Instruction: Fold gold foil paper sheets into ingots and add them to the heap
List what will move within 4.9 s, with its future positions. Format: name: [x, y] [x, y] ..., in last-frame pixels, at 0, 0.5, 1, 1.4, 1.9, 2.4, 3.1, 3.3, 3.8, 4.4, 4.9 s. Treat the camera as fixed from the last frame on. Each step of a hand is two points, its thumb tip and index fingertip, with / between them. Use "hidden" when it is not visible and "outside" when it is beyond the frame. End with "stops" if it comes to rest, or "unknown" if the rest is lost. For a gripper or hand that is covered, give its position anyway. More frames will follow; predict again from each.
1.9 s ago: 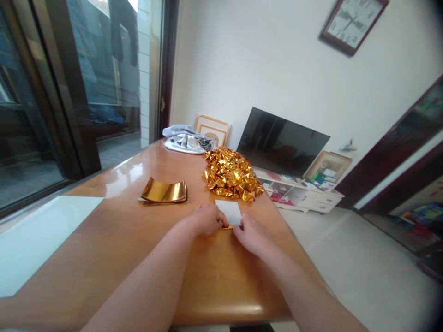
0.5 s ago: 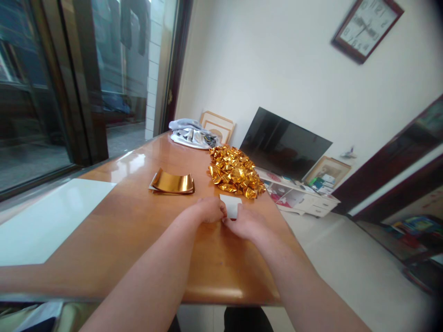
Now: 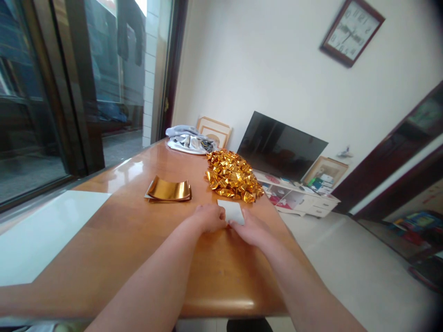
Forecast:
gold foil sheet with white back: [231, 213] [232, 214] [232, 215] [232, 214] [245, 211] [239, 206] [239, 214] [239, 214] [238, 218] stops
left hand: [226, 224]/[222, 223] [222, 224]/[221, 223] [221, 223]/[221, 223] [220, 223]/[220, 223] [241, 213]/[229, 215] [236, 212]/[235, 210] [231, 226]/[233, 228] [232, 229]/[233, 231] [229, 229]/[230, 232] stops
right hand: [231, 223]/[237, 214] [244, 224]/[254, 214] [251, 225]/[252, 218] [247, 228]/[244, 228] [251, 224]/[251, 227] [243, 224]/[241, 223] [246, 230]/[243, 230] [248, 228]/[247, 235] [249, 229]/[250, 236] [250, 232]/[249, 231] [250, 231]/[250, 231]

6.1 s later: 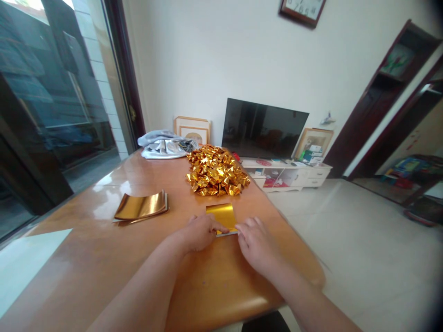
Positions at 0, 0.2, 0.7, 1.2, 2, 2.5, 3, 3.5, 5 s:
gold foil sheet with white back: [222, 219] [222, 219] [222, 218] [222, 217] [222, 219] [223, 219] [226, 219] [230, 211] [229, 215]
left hand: [213, 232]/[229, 232] [214, 231]/[229, 232] [215, 232]/[229, 233] [217, 231]/[229, 232] [221, 219]/[221, 232] [222, 232]/[229, 232] [219, 230]/[224, 229] [219, 203]/[211, 213] [220, 224]/[223, 227]
right hand: [241, 233]/[237, 235] [237, 240]/[235, 242] [227, 247]/[228, 244] [225, 246]/[226, 246] [206, 252]/[202, 238] [243, 227]/[238, 228] [238, 231]/[236, 234] [239, 218]/[239, 224] [236, 226]/[235, 217]

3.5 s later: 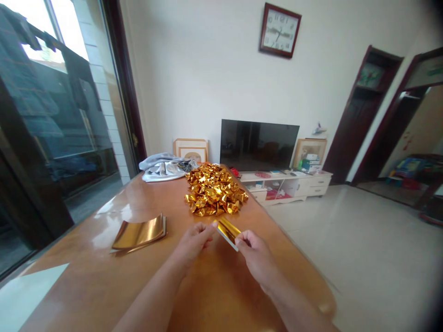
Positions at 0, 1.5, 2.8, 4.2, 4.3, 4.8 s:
gold foil sheet with white back: [228, 232] [228, 236] [228, 243] stops
left hand: [216, 224]/[210, 236] [219, 247]/[222, 250] [216, 251]/[217, 254] [216, 253]/[219, 250] [216, 251]/[224, 247] [223, 254]/[233, 258]
right hand: [238, 239]/[238, 246] [236, 248]/[234, 238] [242, 248]/[242, 252] [242, 250]/[244, 247] stops

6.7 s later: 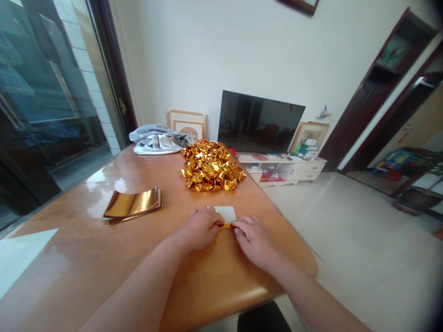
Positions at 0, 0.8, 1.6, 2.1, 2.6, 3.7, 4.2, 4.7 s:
gold foil sheet with white back: [225, 217] [224, 217] [222, 217] [221, 218] [220, 218] [223, 216] [221, 216] [231, 226]
left hand: [216, 226]/[224, 228] [215, 224]/[218, 225] [212, 225]/[218, 226] [206, 225]/[213, 224] [207, 225]/[210, 227] [204, 225]/[208, 225] [204, 225]/[211, 221] [221, 235]/[227, 221]
right hand: [237, 229]/[230, 227] [226, 243]/[229, 232] [225, 239]/[225, 226] [208, 258]/[218, 227] [201, 274]/[211, 229] [239, 226]/[234, 221] [237, 221]/[234, 226] [247, 224]/[247, 233]

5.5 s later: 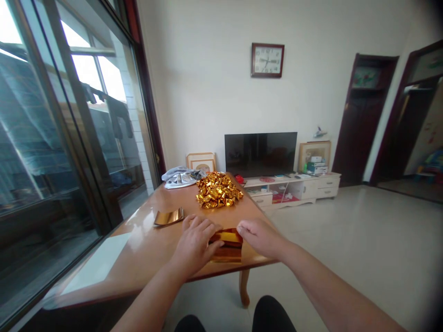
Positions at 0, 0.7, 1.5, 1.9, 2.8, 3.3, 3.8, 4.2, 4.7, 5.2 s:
gold foil sheet with white back: [227, 244] [225, 266] [229, 266] [230, 270] [233, 286] [228, 270] [234, 282] [235, 280] [236, 260] [218, 250]
left hand: [223, 244]/[224, 232] [217, 252]/[219, 247] [212, 255]/[214, 257] [222, 256]/[224, 262] [224, 260]/[223, 269] [215, 253]/[212, 268] [223, 262]/[224, 271] [217, 263]/[214, 253] [206, 253]/[202, 251] [221, 251]/[220, 264]
right hand: [239, 229]/[245, 241] [239, 242]/[239, 248] [243, 247]/[240, 251] [241, 249]/[240, 253] [234, 253]/[237, 256] [250, 233]/[245, 240] [234, 250]/[239, 256] [237, 251]/[242, 256] [241, 240]/[245, 249] [222, 271]/[222, 272]

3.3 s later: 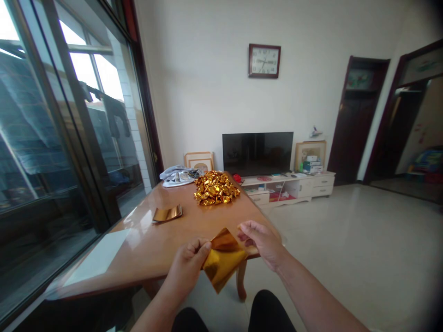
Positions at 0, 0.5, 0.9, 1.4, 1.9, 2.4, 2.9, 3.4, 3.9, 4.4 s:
gold foil sheet with white back: [224, 259] [229, 270] [231, 269] [232, 251] [215, 243] [223, 259] [227, 249] [231, 247] [231, 248] [227, 249]
left hand: [212, 244]/[209, 258] [219, 252]/[221, 260] [214, 253]/[211, 245] [203, 245]/[200, 244] [217, 243]/[217, 255] [220, 249]/[218, 257] [224, 239]/[223, 242] [222, 238]/[227, 235] [224, 237]/[231, 239] [224, 237]/[230, 239]
right hand: [245, 225]/[240, 232] [230, 241]/[234, 247] [233, 242]/[237, 247] [237, 232]/[240, 241] [219, 261]/[219, 262] [230, 236]/[228, 233] [232, 231]/[234, 238] [240, 232]/[242, 240] [240, 234]/[242, 239] [229, 241]/[230, 235]

